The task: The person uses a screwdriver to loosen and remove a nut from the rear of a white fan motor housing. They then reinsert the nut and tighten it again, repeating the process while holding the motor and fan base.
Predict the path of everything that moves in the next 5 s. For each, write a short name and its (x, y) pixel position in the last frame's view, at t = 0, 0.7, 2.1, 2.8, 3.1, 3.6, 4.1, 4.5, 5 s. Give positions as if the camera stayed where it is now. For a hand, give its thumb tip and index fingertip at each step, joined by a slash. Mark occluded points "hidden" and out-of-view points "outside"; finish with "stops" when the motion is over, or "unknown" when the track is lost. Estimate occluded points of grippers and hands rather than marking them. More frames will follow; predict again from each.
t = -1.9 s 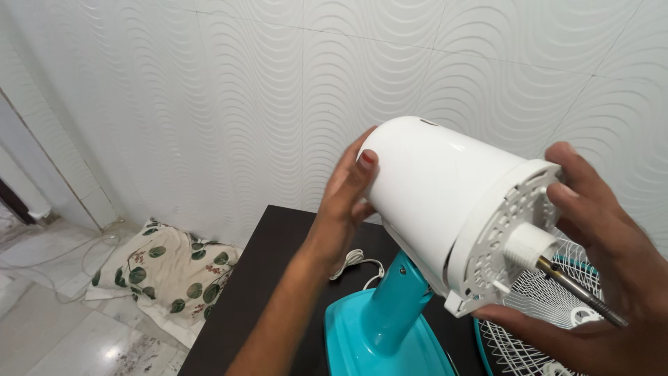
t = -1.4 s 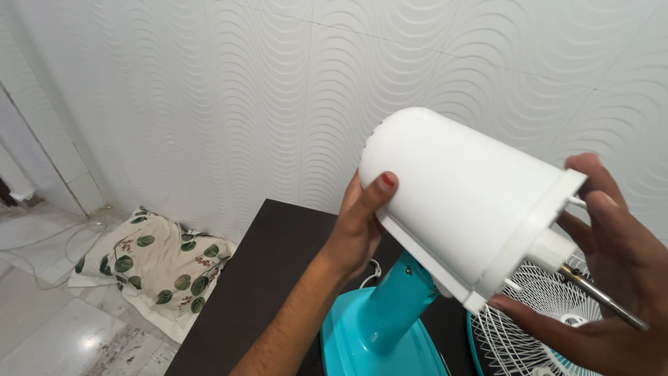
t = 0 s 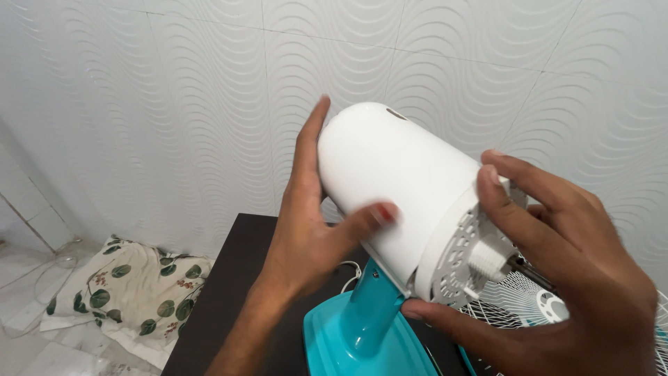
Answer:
table fan with white motor housing and teal base: (391, 204) (418, 224) (398, 202) (403, 181) (402, 178) (399, 183) (392, 176) (384, 175) (380, 180)
round white slotted motor cover: (468, 251) (471, 254) (458, 239) (414, 254) (407, 257) (402, 262) (399, 244) (407, 235) (414, 232)
left hand: (378, 222)/(320, 118) (406, 203)/(375, 122) (421, 246)/(365, 115) (446, 212)/(404, 115) (451, 214)/(411, 142) (447, 216)/(406, 166) (430, 189)/(390, 135) (369, 321)/(340, 137) (371, 276)/(353, 140)
right hand: (419, 313)/(475, 182) (438, 331)/(456, 194) (517, 223)/(478, 140) (463, 224)/(413, 142) (461, 228)/(407, 146) (460, 235)/(402, 163) (489, 288)/(425, 156) (431, 290)/(416, 153) (416, 262)/(416, 151)

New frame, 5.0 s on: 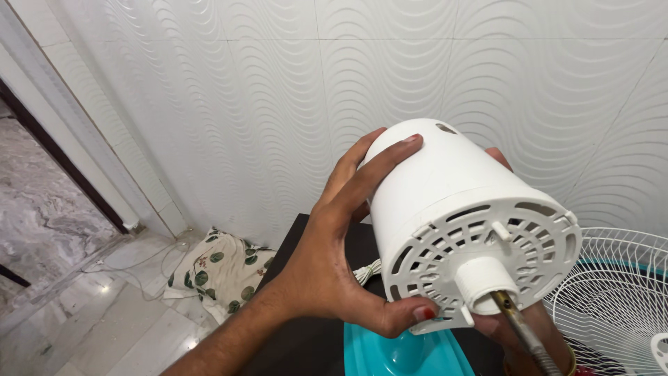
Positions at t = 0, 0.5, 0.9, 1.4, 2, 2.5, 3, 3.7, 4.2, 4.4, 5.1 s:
table fan with white motor housing and teal base: (438, 198) (441, 191) (455, 194) (464, 192) (469, 194) (467, 194) (479, 206) (457, 182) (425, 188) (411, 189) (437, 185)
round white slotted motor cover: (480, 263) (484, 264) (508, 267) (515, 272) (522, 271) (525, 274) (538, 295) (473, 260) (414, 263) (397, 271) (468, 253)
left hand: (420, 312)/(406, 154) (417, 358)/(369, 166) (465, 368)/(369, 192) (470, 311)/(386, 165) (464, 326)/(385, 178) (422, 341)/(383, 176) (433, 368)/(392, 192) (466, 348)/(379, 167) (399, 348)/(392, 276) (384, 344)/(398, 307) (473, 353)/(356, 167)
right hand: (479, 303)/(492, 161) (475, 277)/(484, 148) (485, 281)/(495, 160) (510, 311)/(517, 194) (506, 309)/(511, 193) (504, 305)/(509, 192) (504, 304)/(510, 194) (499, 328)/(511, 199) (490, 321)/(517, 178) (493, 319)/(513, 184) (459, 304)/(480, 228)

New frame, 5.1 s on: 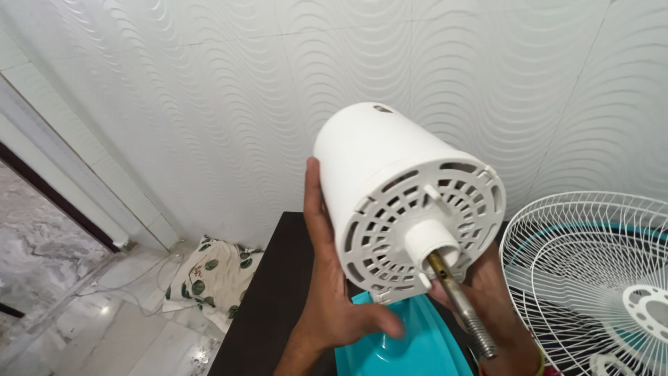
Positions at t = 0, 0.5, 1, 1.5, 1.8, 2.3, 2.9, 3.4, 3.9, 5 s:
table fan with white motor housing and teal base: (386, 167) (377, 161) (389, 168) (389, 236) (401, 260) (407, 277) (407, 277) (407, 277) (407, 277) (382, 212)
round white slotted motor cover: (423, 230) (427, 226) (434, 221) (439, 203) (420, 189) (379, 178) (379, 178) (379, 178) (379, 178) (430, 197)
small metal screw: hidden hidden hidden hidden hidden hidden outside outside (510, 239) (412, 173)
left hand: (397, 326)/(305, 160) (356, 269)/(299, 165) (345, 308)/(310, 209) (387, 271)/(399, 234) (371, 271)/(404, 236) (376, 313)/(358, 296) outside outside (312, 185)/(290, 136) (369, 189)/(379, 101)
right hand: (431, 281)/(450, 203) (469, 245)/(468, 209) (451, 258)/(458, 205) (449, 245)/(439, 209) (428, 265)/(448, 199) outside outside outside (542, 263)/(538, 237) (439, 203)/(424, 167)

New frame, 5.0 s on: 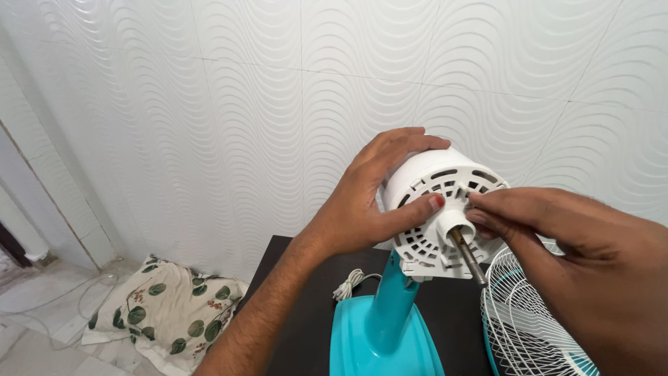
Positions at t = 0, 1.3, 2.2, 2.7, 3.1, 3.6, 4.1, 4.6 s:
table fan with white motor housing and teal base: (407, 230) (410, 224) (412, 219) (411, 215) (409, 214) (410, 219) (418, 242) (418, 242)
round white slotted motor cover: (449, 221) (457, 225) (456, 226) (453, 228) (452, 227) (452, 227) (466, 225) (466, 225)
small metal screw: (467, 200) (467, 199) (472, 200) (468, 205) (465, 200) (485, 203) (504, 212) (508, 208)
left hand: (441, 206)/(443, 147) (443, 212)/(441, 150) (446, 212)/(444, 150) (446, 216)/(440, 151) (444, 211)/(439, 150) (448, 215)/(446, 158) (496, 238)/(492, 217) (498, 227)/(501, 205)
right hand: (492, 220)/(481, 196) (484, 219)/(478, 198) (485, 217)/(488, 194) (477, 222)/(488, 197) (475, 225)/(477, 198) (501, 215)/(507, 201) (521, 217)/(519, 211) (549, 223)/(529, 214)

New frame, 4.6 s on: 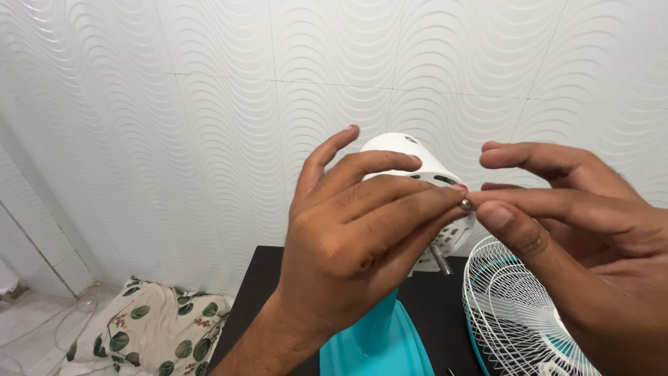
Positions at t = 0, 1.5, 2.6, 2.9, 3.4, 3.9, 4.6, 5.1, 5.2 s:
table fan with white motor housing and teal base: (391, 245) (391, 245) (385, 216) (387, 216) (387, 216) (389, 217) (391, 214) (384, 216) (382, 216)
round white slotted motor cover: (438, 221) (438, 221) (411, 202) stops
small metal screw: (466, 205) (406, 266) (404, 234) (406, 231) (406, 229) stops
green-handled screwdriver: hidden (501, 339) (493, 231) (495, 232) (491, 234) (500, 231) (542, 305) (472, 283) (475, 281)
left hand: (455, 224)/(455, 204) (406, 279)/(403, 263) (403, 242)/(401, 226) (402, 235)/(400, 221) (399, 234)/(400, 215) (401, 236)/(398, 220) (408, 235)/(402, 218) stops
right hand: (503, 216)/(487, 209) (516, 337)/(513, 327) (495, 238)/(484, 226) (497, 237)/(488, 226) (493, 243)/(488, 232) (503, 236)/(497, 223) (480, 301)/(495, 279) (416, 243)/(434, 220) (420, 240)/(436, 220)

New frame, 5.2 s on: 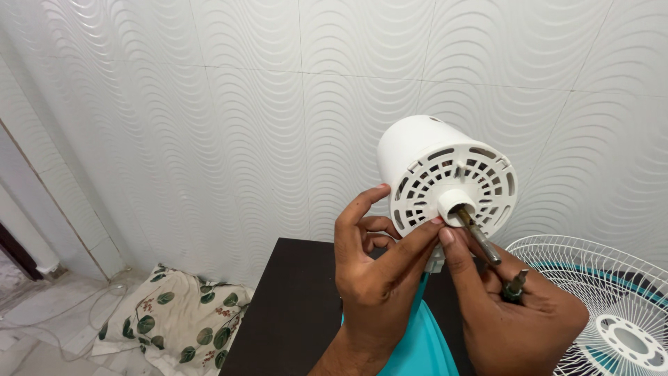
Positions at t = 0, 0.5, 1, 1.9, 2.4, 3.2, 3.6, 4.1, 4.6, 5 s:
table fan with white motor housing and teal base: (417, 214) (414, 210) (412, 208) (419, 204) (412, 206) (422, 199) stops
round white slotted motor cover: (454, 200) (451, 200) (453, 203) (464, 211) (460, 214) (468, 217) (472, 219) (468, 216) stops
small metal screw: (445, 226) (456, 237) (456, 236) (465, 242) (463, 244) (474, 245) (476, 247) (472, 245) (471, 242) (466, 242)
green-handled screwdriver: (516, 287) (543, 299) (548, 289) (578, 302) (582, 297) (603, 266) (605, 282) (603, 277) (596, 283) (587, 285)
left hand: (440, 237)/(438, 218) (430, 237)/(434, 214) (423, 240)/(433, 213) (445, 269)/(374, 189) (443, 255)/(376, 184) (433, 226)/(373, 168) (431, 240)/(372, 152) (426, 222)/(376, 152) (427, 217)/(377, 150) (429, 210)/(377, 151)
right hand: (455, 240)/(473, 221) (468, 257)/(483, 241) (465, 252)/(480, 239) (473, 253)/(489, 239) (472, 262)/(473, 249) (498, 266)/(504, 267) (494, 263)/(501, 256) (494, 257)/(500, 239) (491, 249)/(494, 234) (485, 247)/(487, 234)

